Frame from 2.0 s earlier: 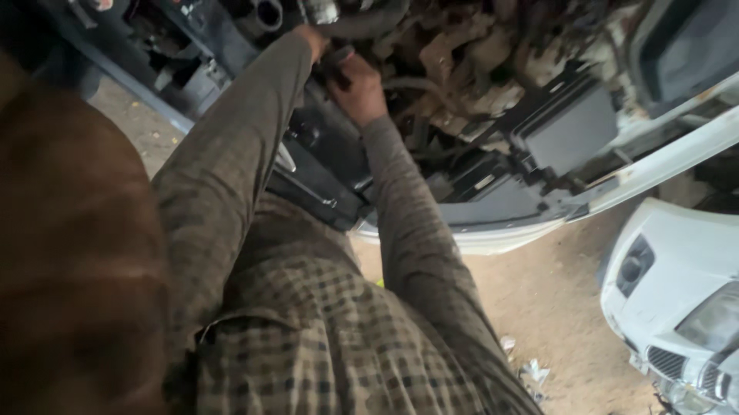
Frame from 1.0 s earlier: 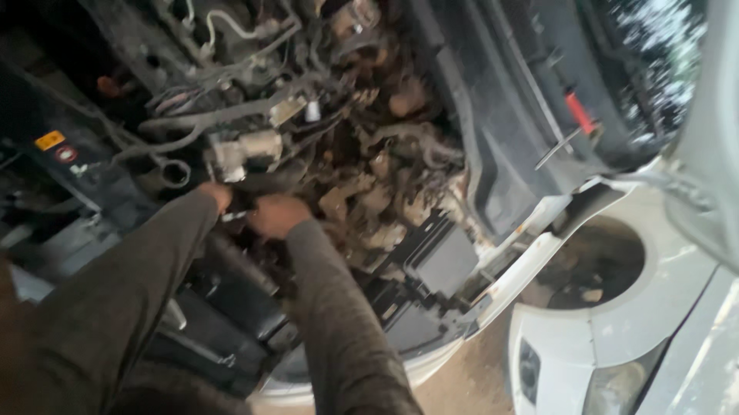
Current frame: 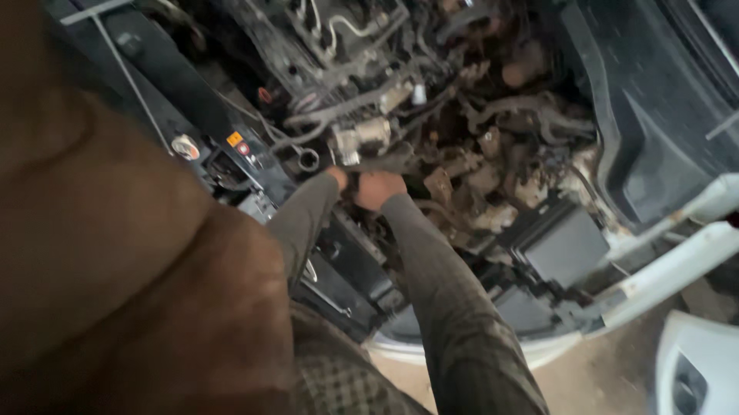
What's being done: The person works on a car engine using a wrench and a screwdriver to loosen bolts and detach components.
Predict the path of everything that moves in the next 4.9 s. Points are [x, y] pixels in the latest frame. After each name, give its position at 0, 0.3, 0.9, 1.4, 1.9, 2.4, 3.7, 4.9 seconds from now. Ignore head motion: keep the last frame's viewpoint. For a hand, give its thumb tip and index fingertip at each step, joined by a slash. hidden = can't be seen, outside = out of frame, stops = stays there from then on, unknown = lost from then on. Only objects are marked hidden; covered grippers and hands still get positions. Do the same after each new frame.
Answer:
ratchet wrench with extension bar: [352, 189] [346, 187] [348, 192] [353, 191] [359, 191] hidden [366, 196] [366, 203]
right hand: [353, 194]/[367, 189] [341, 186]/[359, 190] [351, 196]/[360, 188] [351, 189]/[354, 185] [343, 205]/[364, 184] [349, 192]/[354, 191] [370, 188]/[372, 188] [360, 197]/[367, 193]

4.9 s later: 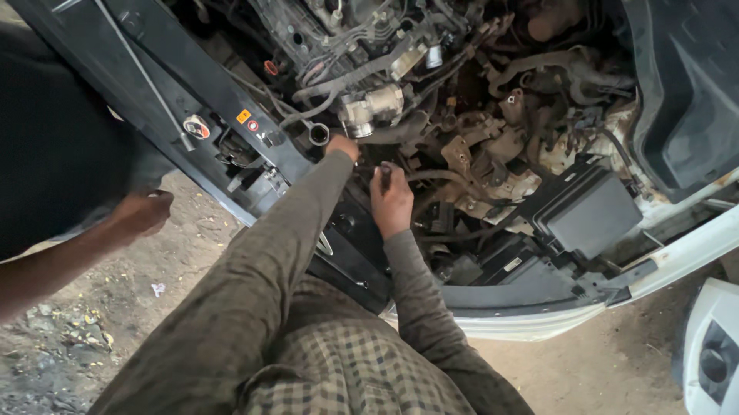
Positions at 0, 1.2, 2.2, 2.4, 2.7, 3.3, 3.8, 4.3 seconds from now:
ratchet wrench with extension bar: [382, 174] [382, 161] [372, 163] [346, 157] [335, 159] [334, 156] [348, 167] [346, 166]
left hand: [364, 150]/[358, 143] [359, 142]/[350, 142] [346, 131]/[332, 131] [342, 130]/[327, 134] [334, 129]/[321, 133] [335, 124]/[317, 124] [342, 142]/[333, 150] [333, 149]/[329, 157]
right hand: [374, 169]/[382, 164] [391, 151]/[390, 152] [379, 159]/[381, 158] [362, 162]/[368, 160] [357, 162]/[358, 163] [335, 167]/[340, 157] [347, 166]/[351, 157] [350, 170]/[347, 160]

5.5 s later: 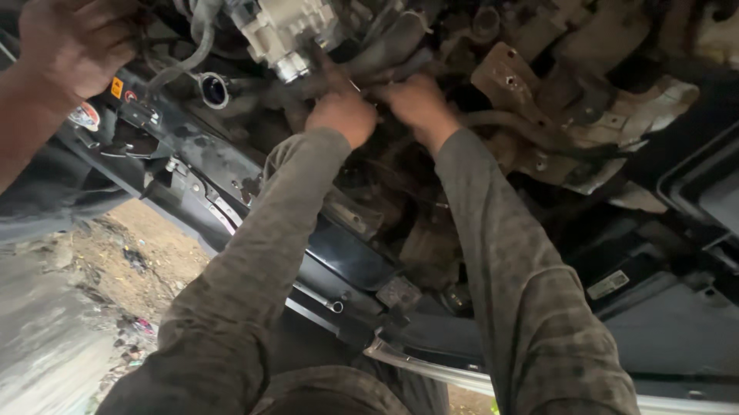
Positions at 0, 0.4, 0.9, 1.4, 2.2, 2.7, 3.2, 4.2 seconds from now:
ratchet wrench with extension bar: [381, 88] [392, 84] [395, 82] [377, 99] [410, 72] [420, 72] [420, 82] [424, 73]
left hand: [365, 106]/[312, 54] [375, 102]/[329, 62] [374, 105]/[332, 62] [372, 83]/[387, 85] [389, 52]/[404, 56] [390, 62]/[402, 68] [382, 72]/[396, 76] [383, 61]/[397, 65]
right hand: [375, 93]/[373, 90] [379, 93]/[378, 89] [369, 92]/[372, 85] [377, 84]/[374, 81] [401, 31]/[404, 34] [424, 25]/[420, 34] [427, 47]/[425, 46] [443, 11]/[435, 25]

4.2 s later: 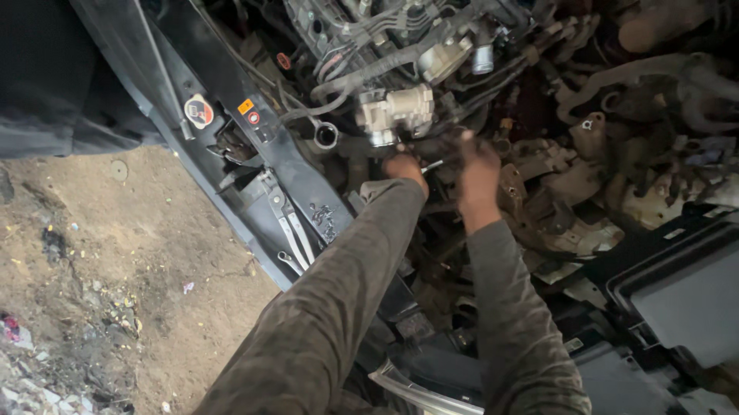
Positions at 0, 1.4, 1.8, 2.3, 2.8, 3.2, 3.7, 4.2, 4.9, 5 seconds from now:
ratchet wrench with extension bar: [436, 164] [423, 149] [423, 151] [434, 157] [427, 150] [432, 151] [430, 146] [440, 145] stops
left hand: [403, 142]/[412, 148] [391, 135]/[401, 142] [394, 140]/[401, 148] [397, 139]/[402, 147] [398, 131]/[403, 138] [411, 127]/[412, 132] [407, 126]/[408, 140] [402, 125]/[402, 135] [404, 118]/[410, 136] [405, 118]/[409, 134]
right hand: [469, 132]/[459, 137] [452, 122]/[451, 143] [439, 141]/[442, 111] [465, 121]/[457, 125] [433, 141]/[439, 129] [429, 144]/[437, 132] [431, 140]/[438, 135] [431, 144]/[438, 138] [459, 121]/[449, 139] [458, 119]/[452, 131]

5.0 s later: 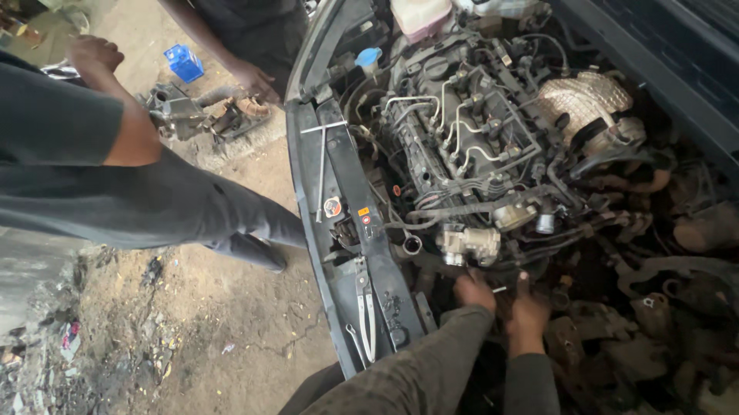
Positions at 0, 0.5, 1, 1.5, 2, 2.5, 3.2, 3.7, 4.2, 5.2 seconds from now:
ratchet wrench with extension bar: [501, 289] [504, 287] [501, 277] [492, 285] [492, 282] [492, 280] [465, 280] [445, 274] [477, 297] [417, 371]
left hand: [475, 257]/[476, 272] [472, 264]/[472, 270] [469, 250]/[472, 262] [473, 272]/[472, 275] [497, 282]/[496, 273] [445, 220]/[450, 202] [432, 226]/[435, 199] [419, 219]/[425, 195] [417, 220]/[418, 195] [412, 218]/[410, 190]
right hand: [524, 272]/[517, 281] [491, 288]/[505, 279] [491, 279]/[501, 274] [483, 282]/[486, 280] [477, 272]/[481, 264] [470, 272]/[472, 270] [458, 289]/[462, 282] [438, 277]/[445, 276] [469, 319]/[470, 316] [409, 398]/[433, 371]

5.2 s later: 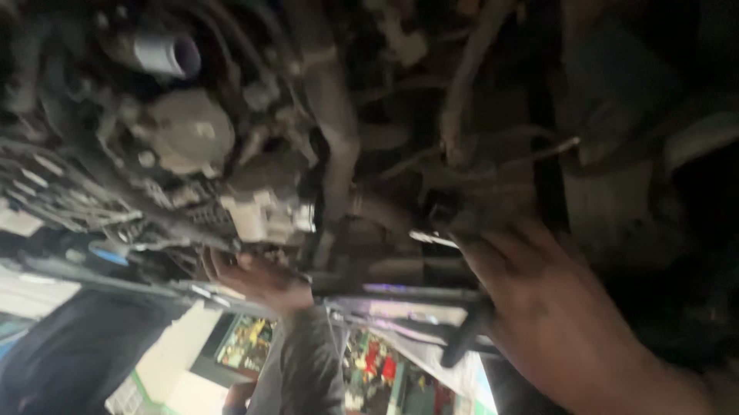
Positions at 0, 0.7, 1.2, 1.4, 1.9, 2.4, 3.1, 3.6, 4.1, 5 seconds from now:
ratchet wrench with extension bar: [453, 277] [346, 176] [347, 175] [346, 175] [343, 177] [357, 166] [360, 130] [362, 106] [359, 110] [354, 119]
left hand: [235, 270]/[208, 251] [241, 257]/[212, 238] [241, 258]/[212, 239] [240, 257]/[213, 238] [246, 255]/[219, 234] [252, 241]/[225, 225] [367, 107]/[353, 87] [393, 8]/[391, 11] [403, 8]/[404, 22] [412, 19]/[407, 29]
right hand: [485, 304]/[461, 238] [346, 182]/[360, 173] [346, 179]/[347, 172] [344, 179]/[342, 172] [341, 180]/[341, 184] [345, 171]/[355, 176] [354, 109]/[347, 109] [350, 104]/[344, 104] [342, 107]/[336, 105] [356, 134]/[343, 126]

